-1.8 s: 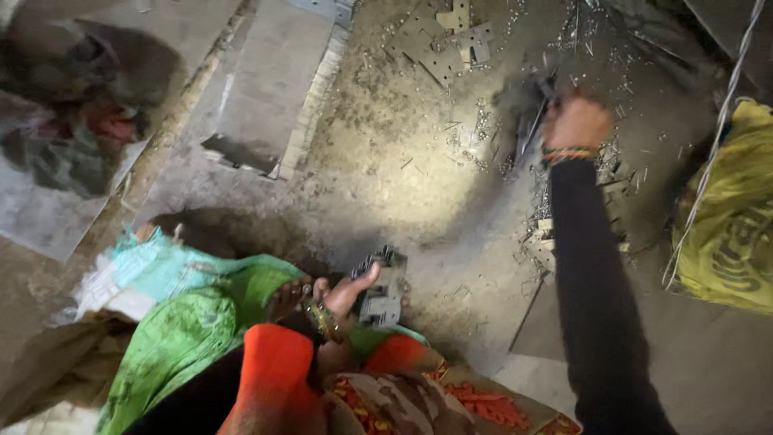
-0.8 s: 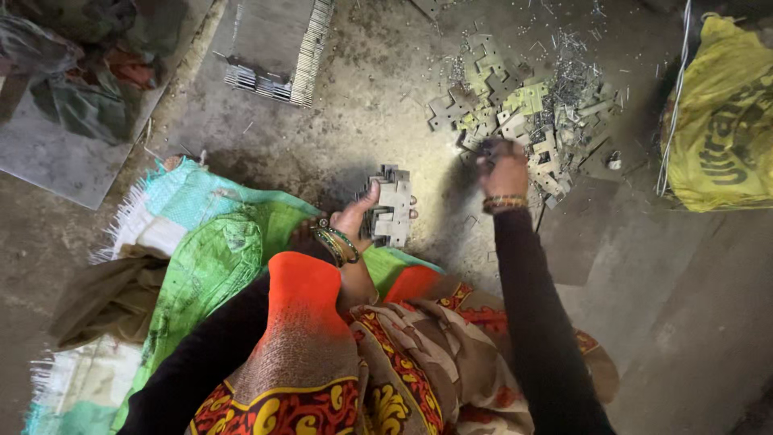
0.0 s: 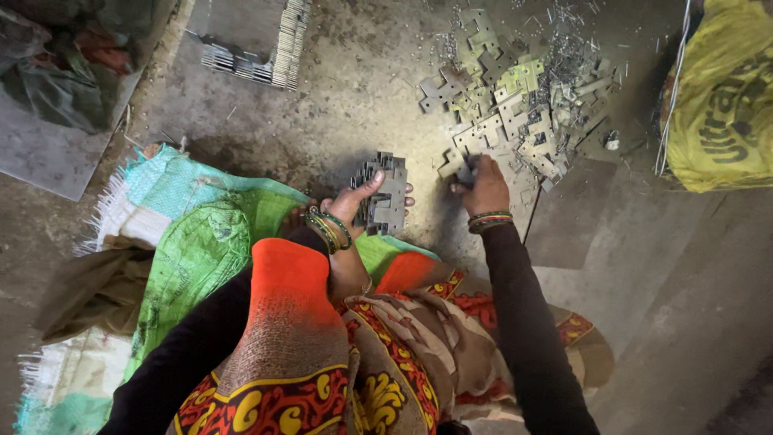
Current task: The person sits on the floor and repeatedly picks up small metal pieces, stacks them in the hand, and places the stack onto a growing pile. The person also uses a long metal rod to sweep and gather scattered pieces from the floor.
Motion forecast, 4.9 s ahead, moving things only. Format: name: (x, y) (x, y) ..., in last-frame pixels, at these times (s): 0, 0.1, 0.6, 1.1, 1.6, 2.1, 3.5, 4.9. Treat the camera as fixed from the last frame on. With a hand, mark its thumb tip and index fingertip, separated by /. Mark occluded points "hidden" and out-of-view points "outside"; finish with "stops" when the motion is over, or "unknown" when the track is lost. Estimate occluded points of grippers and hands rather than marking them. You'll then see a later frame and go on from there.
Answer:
thick stack of notched metal plates: (384, 195) (383, 193) (384, 197) (382, 188) (386, 190) (388, 192) (406, 154) (413, 106)
left hand: (377, 172)/(400, 178) (379, 171)/(400, 177) (368, 177)/(388, 184) (372, 174)/(382, 174) (376, 197)/(360, 171) (375, 181)/(385, 187) (387, 175)/(388, 126) (391, 136)/(391, 73)
right hand: (455, 183)/(475, 162) (450, 184)/(464, 169) (507, 128)/(534, 111) (433, 185)/(434, 162) (457, 178)/(459, 172) (438, 87)/(466, 77) (401, 182)/(454, 133) (394, 137)/(433, 69)

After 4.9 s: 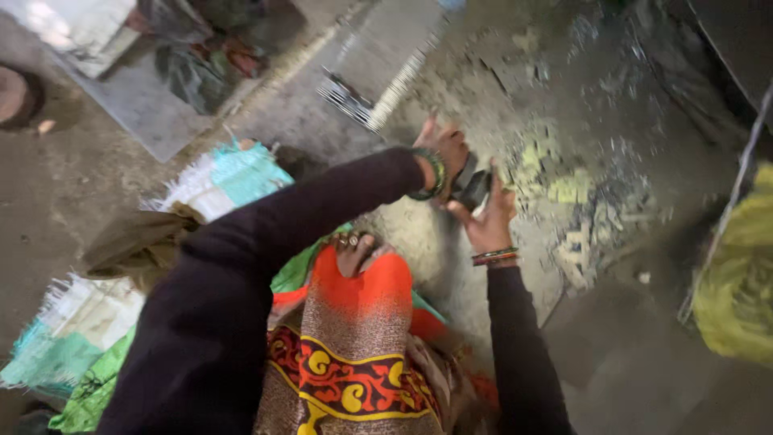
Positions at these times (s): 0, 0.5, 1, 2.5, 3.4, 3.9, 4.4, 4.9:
thick stack of notched metal plates: (470, 185) (412, 34) (427, 29) hidden hidden hidden hidden hidden
thin stack of notched metal plates: hidden hidden hidden (430, 247) (412, 235) (411, 242) (411, 229) (407, 229)
left hand: (441, 203)/(459, 150) (387, 73)/outside (396, 74)/outside (436, 249)/(444, 242) (421, 213)/(435, 218) (423, 229)/(431, 232) (417, 222)/(421, 223) (399, 207)/(422, 216)
right hand: (444, 206)/(498, 160) (393, 66)/outside (398, 64)/(488, 6) (472, 181)/(488, 149) (460, 211)/(474, 214) (487, 218)/(503, 200) (487, 181)/(518, 177) (475, 198)/(487, 180)

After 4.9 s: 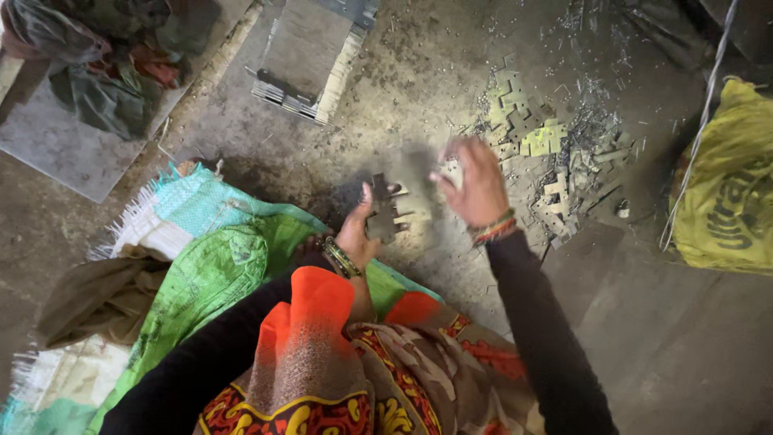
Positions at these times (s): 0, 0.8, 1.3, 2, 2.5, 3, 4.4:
thin stack of notched metal plates: (382, 209) (373, 213) (390, 209) (394, 222) (388, 219) (385, 217) (357, 201)
left hand: (369, 189)/(395, 192) (380, 201)/(394, 197) (404, 221)/(406, 204) (399, 206)/(405, 213) (396, 217)/(402, 216) (392, 207)/(406, 206) (366, 197)/(370, 184)
right hand: (445, 164)/(454, 143) (505, 121)/(496, 101) (501, 195)/(514, 183) (465, 200)/(470, 192) (527, 187)/(537, 156) (516, 154)/(519, 129) (493, 141)/(501, 146)

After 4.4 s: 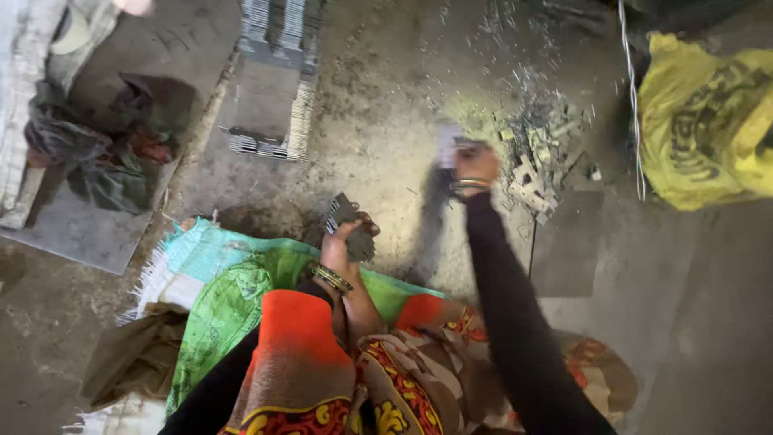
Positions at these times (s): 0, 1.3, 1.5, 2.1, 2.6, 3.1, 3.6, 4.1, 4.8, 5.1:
thin stack of notched metal plates: (348, 227) (348, 220) (361, 213) (386, 202) (394, 203) (402, 191) (271, 87) (295, 78) hidden hidden
long metal rod: (633, 85) (633, 85) (633, 85) (633, 85) (633, 85) (633, 85) (633, 85) (633, 85) (619, 22) (580, 39)
left hand: (354, 221)/(356, 209) (353, 202)/(359, 201) (371, 195)/(380, 198) (377, 180)/(392, 190) (381, 214)/(379, 192) (395, 196)/(386, 160) (236, 22)/outside (253, 37)/(258, 12) (376, 167)/(387, 113) (391, 198)/(401, 163)
right hand: (456, 144)/(464, 146) (427, 207)/(434, 204) (423, 210)/(423, 205) (391, 223)/(401, 196) (401, 217)/(421, 185) (401, 199)/(405, 177) (291, 104)/(294, 61) (284, 84)/(331, 34) (613, 131)/(645, 129) (525, 188)/(531, 178)

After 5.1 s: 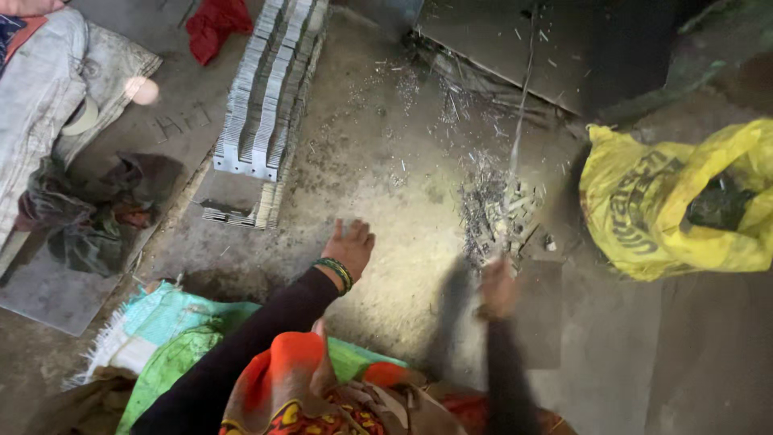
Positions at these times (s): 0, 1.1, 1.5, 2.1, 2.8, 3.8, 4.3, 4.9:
long metal rod: (519, 133) outside outside outside (465, 123) (487, 121) outside (545, 13)
left hand: (361, 265)/(371, 232) (358, 284)/(364, 256) (360, 283)/(367, 255) (361, 281)/(367, 251) (367, 274)/(374, 245) stops
right hand: (489, 257)/(495, 248) outside (530, 46)/(537, 39) outside (439, 264)/(450, 247) (446, 240)/(460, 222) (541, 36)/(554, 5) (532, 65)/(546, 44)

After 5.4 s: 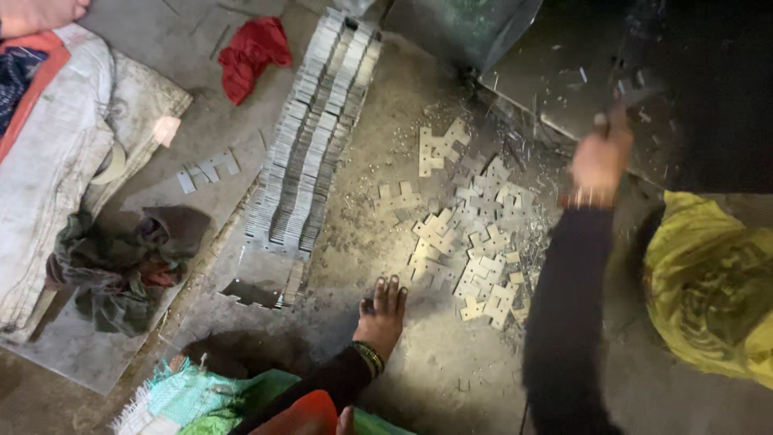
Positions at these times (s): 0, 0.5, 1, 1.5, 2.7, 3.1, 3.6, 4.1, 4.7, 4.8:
long metal rod: (624, 54) (565, 128) (518, 341) (643, 153) (574, 269) (640, 15) (538, 239) (603, 204) (515, 398) (526, 396)
left hand: (391, 317)/(401, 287) (393, 290)/(405, 265) (422, 358)/(431, 357) (415, 351)/(419, 345) (418, 349)/(422, 345) (411, 355)/(415, 346) (410, 349)/(414, 340) (411, 342)/(413, 336) (403, 339)/(407, 334) (404, 340)/(406, 334)
right hand: (599, 129)/(614, 92) (546, 242)/(560, 206) outside (600, 238)/(609, 215) outside/(542, 405) (613, 92)/(620, 71) (521, 411)/(533, 376) (565, 335)/(576, 311) outside outside

